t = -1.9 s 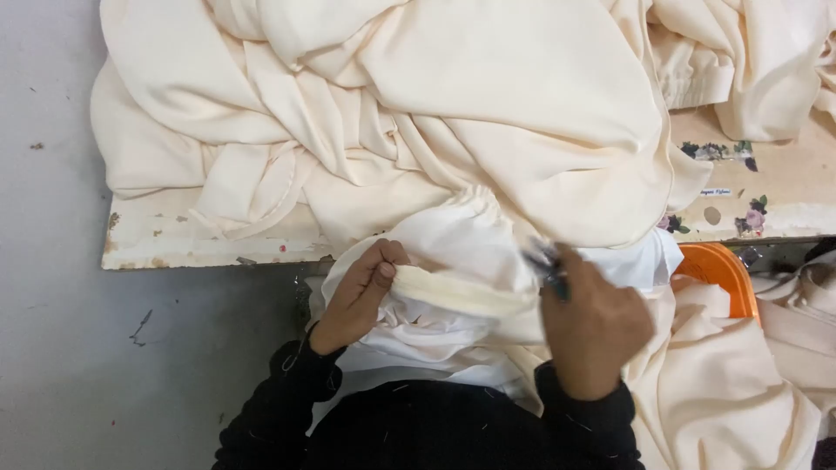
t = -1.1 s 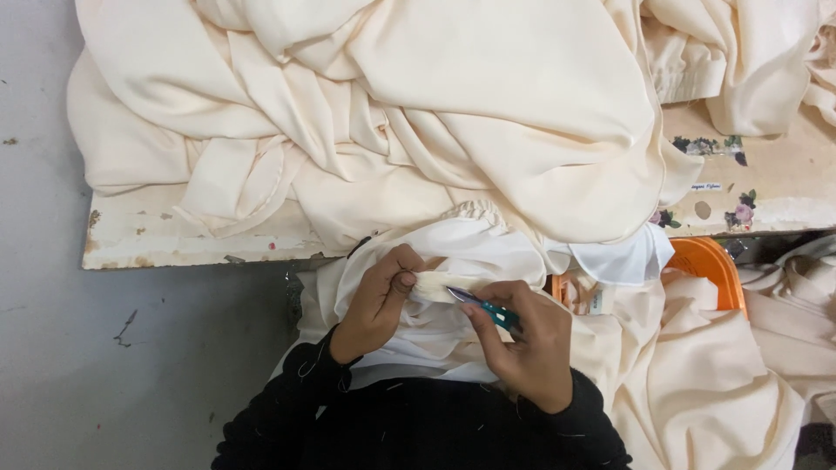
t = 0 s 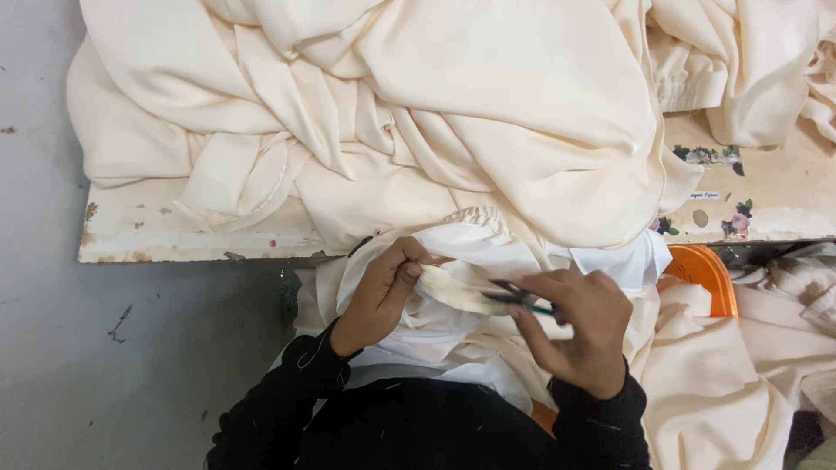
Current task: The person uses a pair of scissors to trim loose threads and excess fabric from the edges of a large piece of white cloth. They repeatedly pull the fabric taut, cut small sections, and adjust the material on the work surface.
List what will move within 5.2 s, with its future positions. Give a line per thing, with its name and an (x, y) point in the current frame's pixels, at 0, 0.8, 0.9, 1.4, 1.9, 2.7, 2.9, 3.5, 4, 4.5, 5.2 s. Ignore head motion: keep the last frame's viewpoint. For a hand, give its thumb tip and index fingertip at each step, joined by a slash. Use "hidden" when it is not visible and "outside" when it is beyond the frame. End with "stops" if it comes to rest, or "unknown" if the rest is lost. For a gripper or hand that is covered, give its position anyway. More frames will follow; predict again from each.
teal thread snips: (522, 299) (500, 300) (501, 308) (501, 304) (453, 338) (516, 269) (538, 301) (506, 306) (528, 299) (499, 298) (491, 306)
left hand: (416, 261)/(427, 274) (410, 262)/(429, 273) (411, 261)/(430, 274) (398, 242)/(411, 248) (397, 294)/(399, 258) (418, 264)/(426, 275) (422, 266)/(433, 272) (455, 304)/(436, 290) (444, 280)/(414, 274) (454, 289)/(422, 282) (453, 300)/(427, 290)
right hand: (506, 302)/(518, 284) (478, 310)/(486, 281) (456, 331)/(480, 275) (499, 290)/(479, 277) (462, 314)/(461, 322) (478, 266)/(479, 255) (496, 279)/(495, 265) (476, 299)/(464, 293) (504, 300)/(533, 283) (476, 299)/(510, 280) (472, 309)/(499, 290)

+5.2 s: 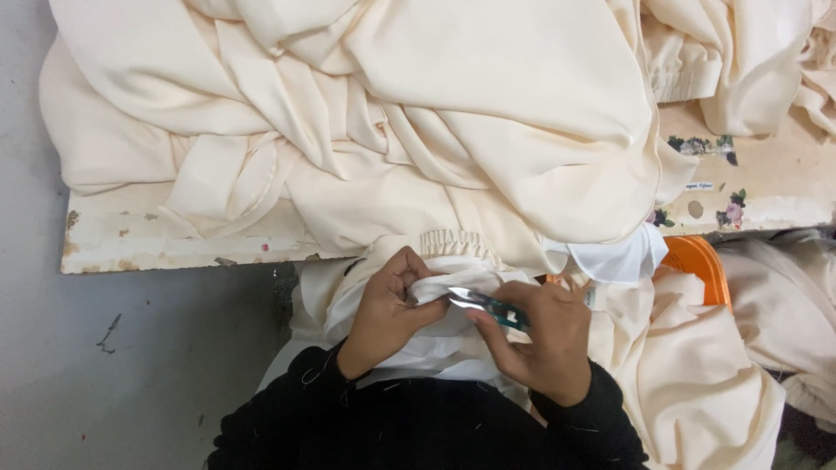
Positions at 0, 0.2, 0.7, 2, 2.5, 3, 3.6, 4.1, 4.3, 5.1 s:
teal thread snips: (490, 307) (477, 308) (530, 292) (498, 300) (520, 300) (483, 311) (485, 337) (475, 405) (515, 370) (490, 307)
cream garment with white lining: (441, 313) (442, 315) (459, 313) (454, 319) (452, 314) (430, 316) (446, 304) (450, 300) (455, 303) (455, 310)
left hand: (450, 300)/(424, 290) (456, 308)/(438, 292) (472, 316)/(452, 299) (466, 303)/(442, 306) (456, 314)/(436, 296) (408, 293)/(408, 283) (430, 290)/(415, 262) (435, 279)/(420, 249) (433, 277)/(419, 254) (435, 284)/(433, 255)
right hand: (470, 311)/(498, 291) (458, 301)/(454, 281) (496, 292)/(500, 278) (468, 299)/(460, 281) (488, 305)/(489, 284) (453, 321)/(455, 304) (491, 304)/(480, 316) (484, 375)/(451, 381) (470, 362)/(482, 327) (483, 306)/(498, 292)

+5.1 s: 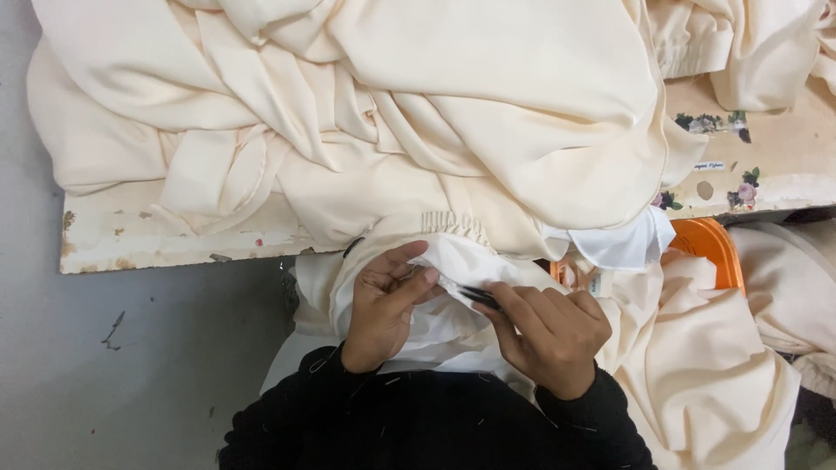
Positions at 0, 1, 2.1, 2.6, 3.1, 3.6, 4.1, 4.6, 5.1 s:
teal thread snips: (483, 298) (475, 295) (518, 384) (470, 284) (515, 287) (549, 254) (545, 262) (539, 274) (513, 289)
left hand: (429, 275)/(427, 246) (437, 279)/(434, 243) (453, 290)/(408, 224) (458, 292)/(409, 226) (430, 274)/(441, 262) (454, 286)/(462, 268) (464, 286)/(460, 270) (462, 279)/(465, 274) (462, 280)/(474, 277)
right hand: (476, 297)/(491, 282) (467, 294)/(487, 280) (476, 378)/(471, 369) (470, 290)/(472, 276) (509, 277)/(488, 268) (513, 251)/(506, 251) (494, 264)/(500, 232) (500, 286)/(519, 258) (491, 282)/(502, 279)

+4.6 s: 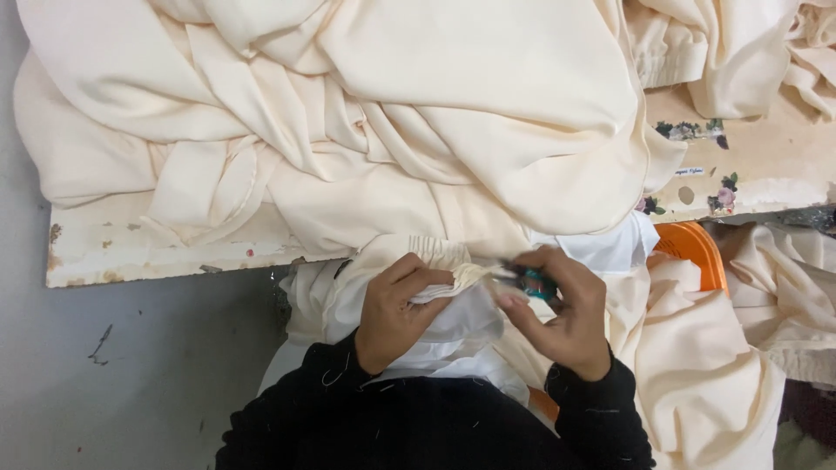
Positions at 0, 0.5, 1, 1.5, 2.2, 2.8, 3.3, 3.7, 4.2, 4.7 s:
teal thread snips: (529, 281) (504, 296) (499, 279) (506, 268) (510, 331) (504, 332) (448, 339) (444, 344) (486, 315) (458, 311)
cream garment with white lining: (457, 308) (453, 311) (450, 313) (443, 314) (436, 310) (438, 308) (424, 303) (421, 301) (425, 308) (424, 309)
left hand: (454, 287)/(457, 282) (454, 288)/(466, 285) (456, 308)/(441, 277) (445, 295)/(427, 277) (413, 296)/(397, 312) (412, 308)/(400, 324) (405, 334)/(410, 348) (415, 317)/(403, 349) (410, 344)/(385, 346) (395, 323)/(388, 343)
right hand: (491, 293)/(509, 266) (483, 290)/(493, 286) (462, 292)/(463, 276) (471, 274)/(471, 272) (513, 296)/(496, 305) (478, 334)/(481, 299) (452, 306)/(437, 299) (440, 314)/(428, 303) (461, 321)/(490, 300) (444, 311)/(473, 302)

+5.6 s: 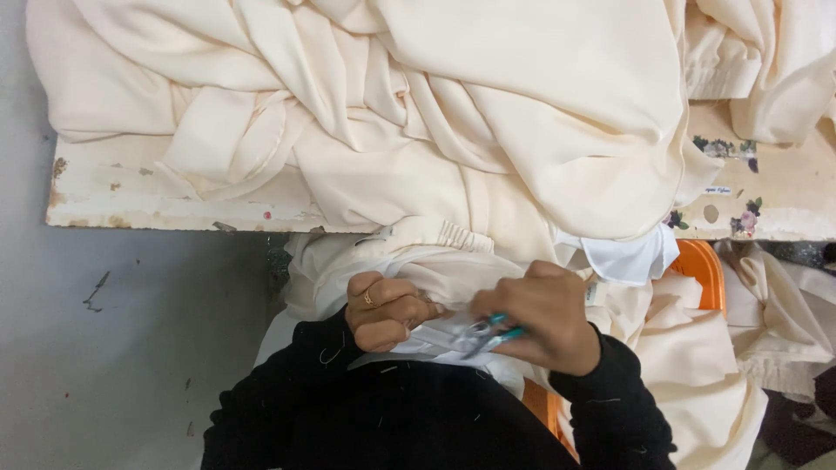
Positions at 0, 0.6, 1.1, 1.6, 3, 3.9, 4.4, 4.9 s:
teal thread snips: (489, 334) (453, 333) (527, 290) (497, 305) hidden hidden hidden (821, 378)
cream garment with white lining: (447, 290) (447, 290) (455, 294) (451, 293) (416, 297) (680, 345) (706, 347) (700, 340)
left hand: (431, 313)/(410, 333) (424, 297)/(407, 329) (438, 295)/(410, 327) (439, 297)/(419, 325) (336, 298)/(343, 285) outside (527, 391)/(623, 337) (532, 195)/(570, 98)
right hand: (468, 339)/(467, 314) (468, 299)/(464, 295) (493, 310)/(510, 269) (488, 306)/(494, 298) (485, 292)/(486, 270) unknown

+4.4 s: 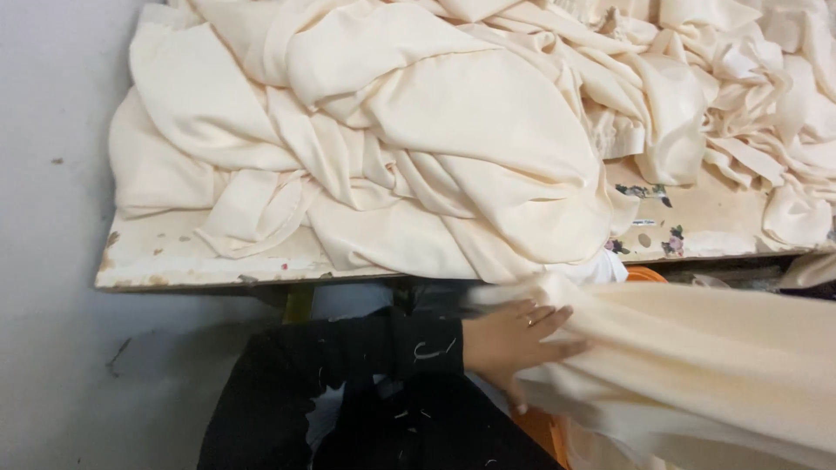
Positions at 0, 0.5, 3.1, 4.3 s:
teal thread snips: hidden (780, 377) (559, 22) hidden
large cream garment with white lining: (464, 117) (464, 117) (412, 23) (507, 73)
left hand: (523, 417)/(592, 346) (494, 236)/(507, 163) (446, 46)/outside (270, 197)/(246, 157)

